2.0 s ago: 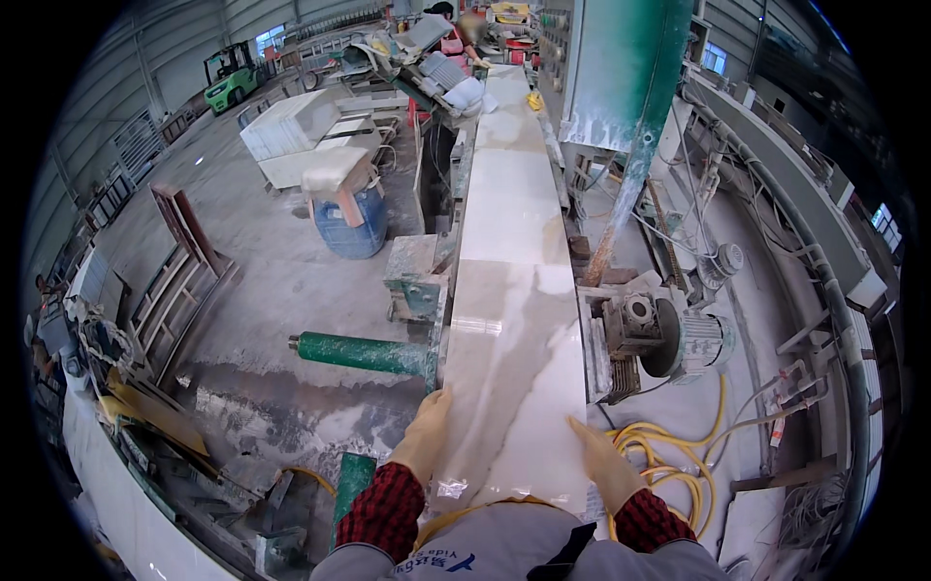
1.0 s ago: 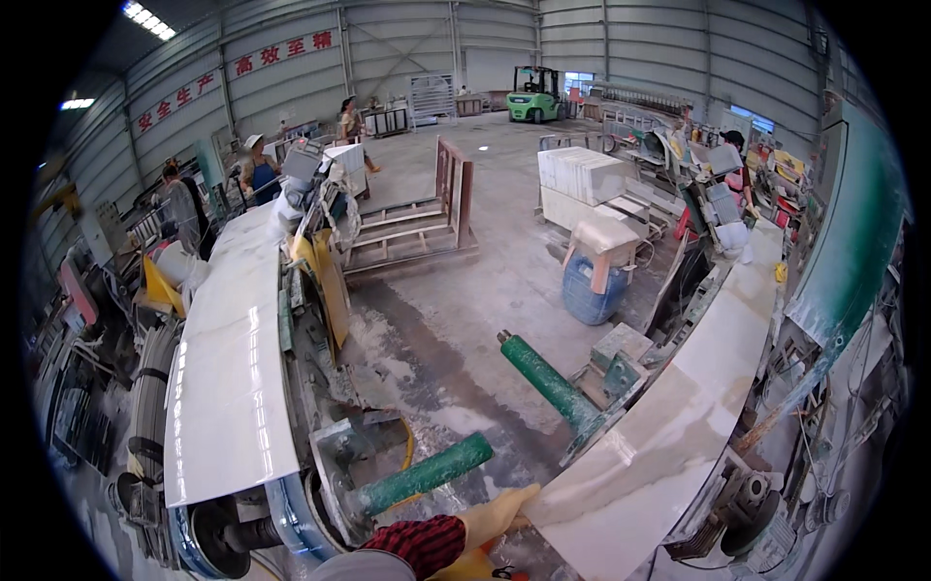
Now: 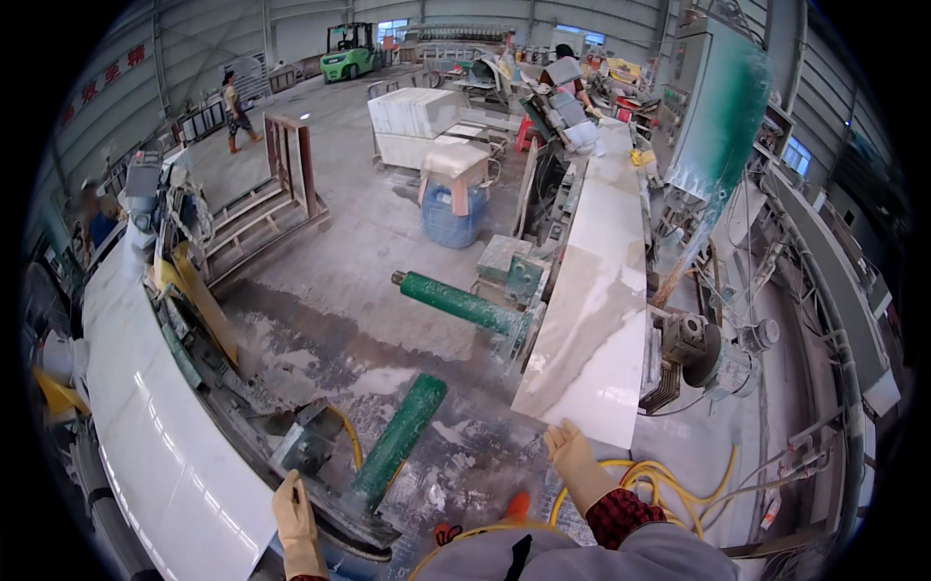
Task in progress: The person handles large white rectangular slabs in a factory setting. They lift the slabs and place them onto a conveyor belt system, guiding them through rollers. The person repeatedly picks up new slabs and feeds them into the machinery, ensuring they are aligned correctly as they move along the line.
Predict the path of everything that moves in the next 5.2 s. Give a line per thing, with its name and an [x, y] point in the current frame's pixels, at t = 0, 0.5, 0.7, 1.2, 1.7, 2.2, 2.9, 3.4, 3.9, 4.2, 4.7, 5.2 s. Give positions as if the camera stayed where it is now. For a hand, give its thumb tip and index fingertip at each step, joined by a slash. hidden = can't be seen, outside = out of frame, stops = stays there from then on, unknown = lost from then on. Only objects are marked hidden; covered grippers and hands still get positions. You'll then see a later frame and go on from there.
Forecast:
white marble slab with beige veins: [589, 337] [594, 343] [594, 343] [594, 343] [589, 330] [590, 313] stops
left hand: [300, 481]/[296, 472] [334, 487]/[330, 492] [334, 493]/[332, 499] [334, 497]/[327, 498] [342, 501]/[338, 504] [344, 500]/[344, 501] [346, 500]/[345, 499] [350, 500]/[346, 501] [351, 501]/[347, 505] [349, 504]/[346, 508] stops
right hand: [571, 422]/[562, 421] [520, 460]/[513, 460] [497, 508]/[495, 506] [536, 428]/[543, 413] [536, 412]/[538, 400] [505, 503]/[501, 495] [513, 490]/[506, 484] [514, 494]/[505, 489] [500, 497]/[493, 490] [499, 497]/[492, 490] [499, 498]/[492, 490] [507, 496]/[502, 492]

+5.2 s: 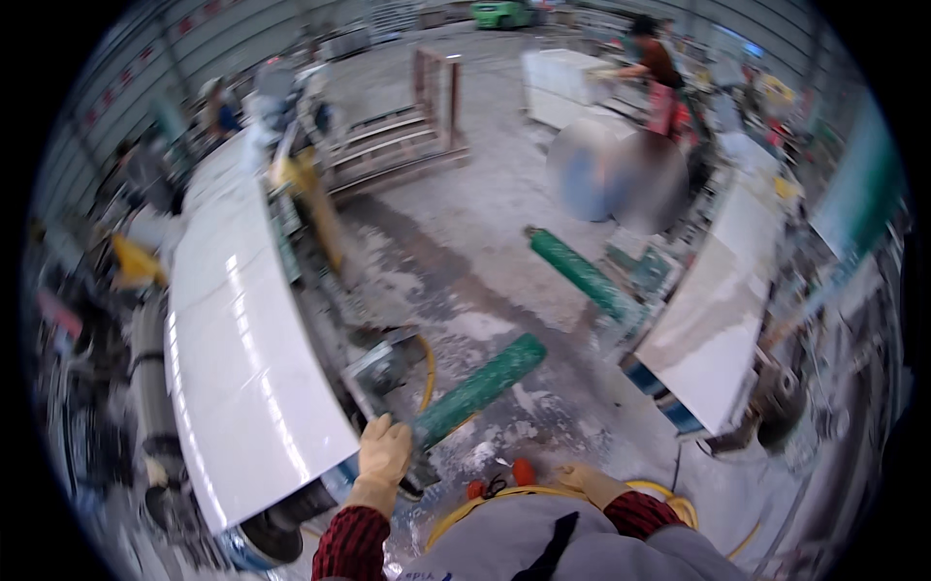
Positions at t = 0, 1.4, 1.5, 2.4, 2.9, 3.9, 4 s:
left hand: [410, 440]/[405, 443] [426, 415]/[422, 406] [396, 399]/[394, 385] [312, 411]/[304, 394] [315, 415]/[307, 398] stops

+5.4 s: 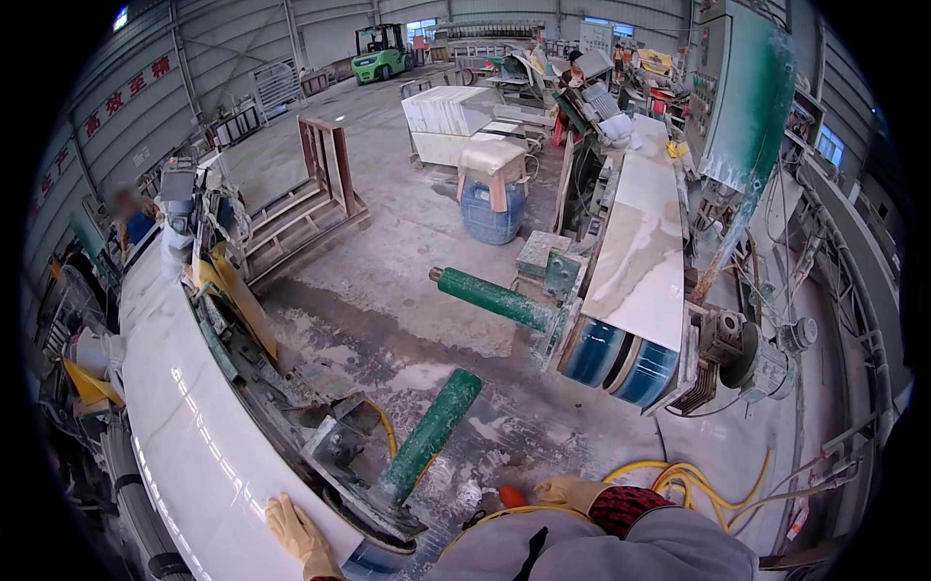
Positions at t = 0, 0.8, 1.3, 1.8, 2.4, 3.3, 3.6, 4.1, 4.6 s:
right hand: [535, 497]/[531, 491] [538, 499]/[533, 492] [539, 498]/[533, 492] [540, 499]/[533, 492] [535, 496]/[532, 491] [550, 489]/[548, 483] [557, 495]/[554, 488] [548, 491]/[546, 485] [564, 489]/[556, 484]

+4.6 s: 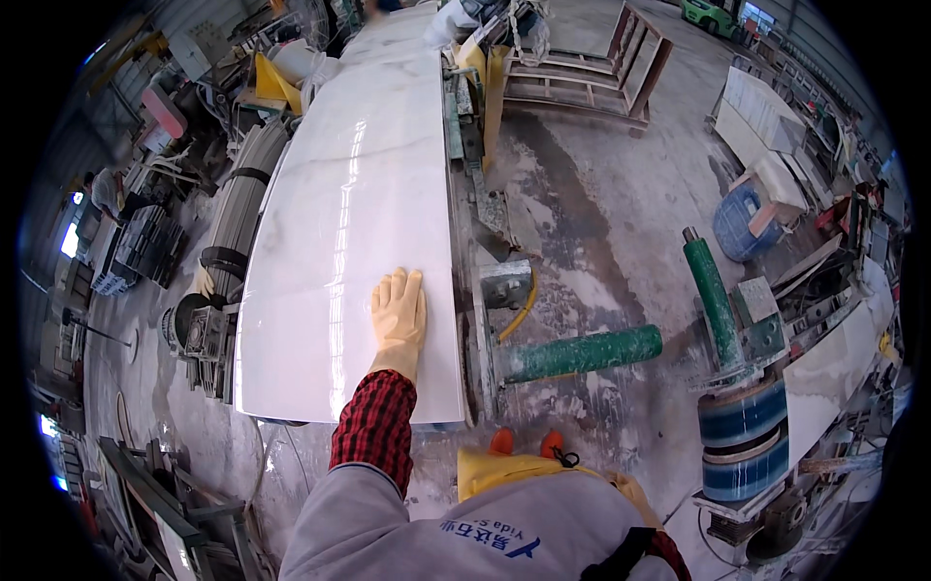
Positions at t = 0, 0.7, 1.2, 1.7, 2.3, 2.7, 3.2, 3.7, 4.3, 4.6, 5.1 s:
plain white polished slab: [349, 359] [349, 359] [349, 359] [349, 359] [349, 359] [349, 359] [349, 359] [349, 359] [358, 372] [354, 366] [357, 385]
left hand: [420, 292]/[418, 274] [449, 331]/[450, 312] [449, 333]/[451, 313] [451, 341]/[452, 319] [449, 350]/[454, 329] [437, 407]/[443, 386] [376, 421]/[376, 400] [298, 345]/[298, 322] [326, 309]/[330, 290] [321, 310]/[325, 294] [296, 354]/[290, 343]
right hand: [601, 487]/[599, 477] [590, 475]/[587, 468] [588, 481]/[585, 474] [566, 496]/[571, 490] [550, 508]/[552, 499] [524, 559]/[527, 554] [527, 519]/[533, 512] [413, 464]/[421, 456] [395, 432]/[396, 435] [390, 430]/[389, 437] [398, 451]/[395, 445]

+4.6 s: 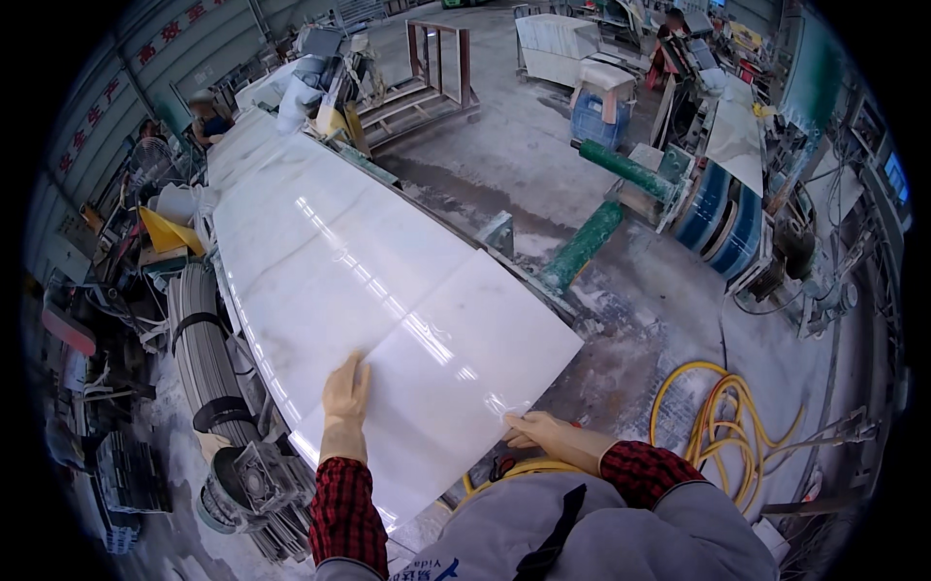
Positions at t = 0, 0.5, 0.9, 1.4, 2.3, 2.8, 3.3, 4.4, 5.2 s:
plain white polished slab: [441, 378] [459, 384] [584, 325] [721, 225] [717, 225] [729, 204] [732, 198] [737, 187] [739, 194]
left hand: [366, 367]/[357, 355] [382, 408]/[364, 411] [510, 370]/[482, 375] [653, 228]/[633, 247] [669, 218]/[661, 236] [673, 209]/[667, 225] [678, 200]/[672, 217] [663, 231]/[670, 248] [647, 237]/[660, 250]
right hand: [504, 416]/[503, 431] [521, 434]/[511, 438] [619, 385]/[607, 385] [734, 253]/[728, 251] [740, 273]/[735, 275] [740, 279]/[730, 289] [739, 275]/[729, 287] [739, 284]/[727, 301] [722, 308]/[707, 306]

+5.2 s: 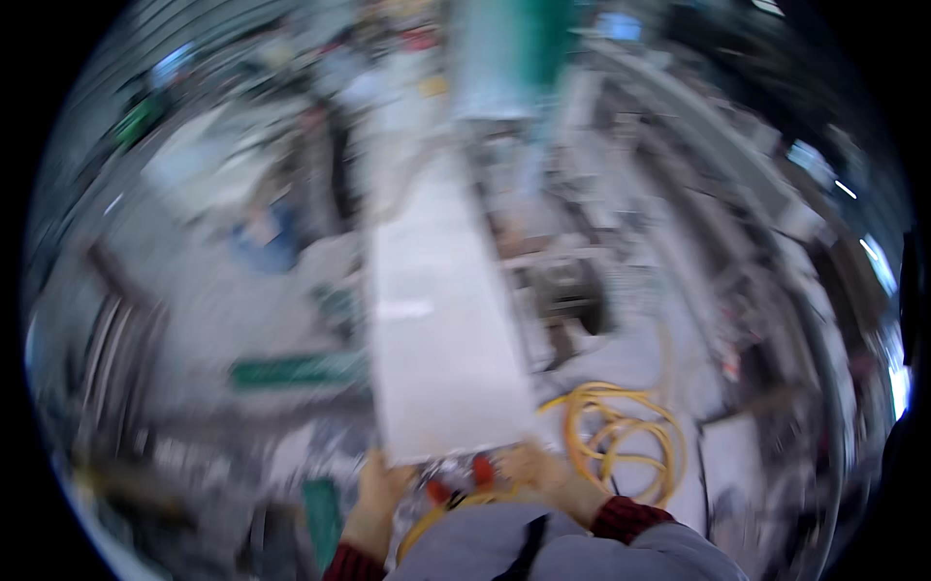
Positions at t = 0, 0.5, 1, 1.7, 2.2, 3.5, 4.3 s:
plain white polished slab: [444, 334] [456, 350] stops
left hand: [374, 445]/[400, 438] [333, 473]/[319, 459] unknown
right hand: [516, 442]/[497, 449] [463, 466]/[452, 475] [497, 533]/[495, 529] [500, 579]/[501, 568] outside unknown

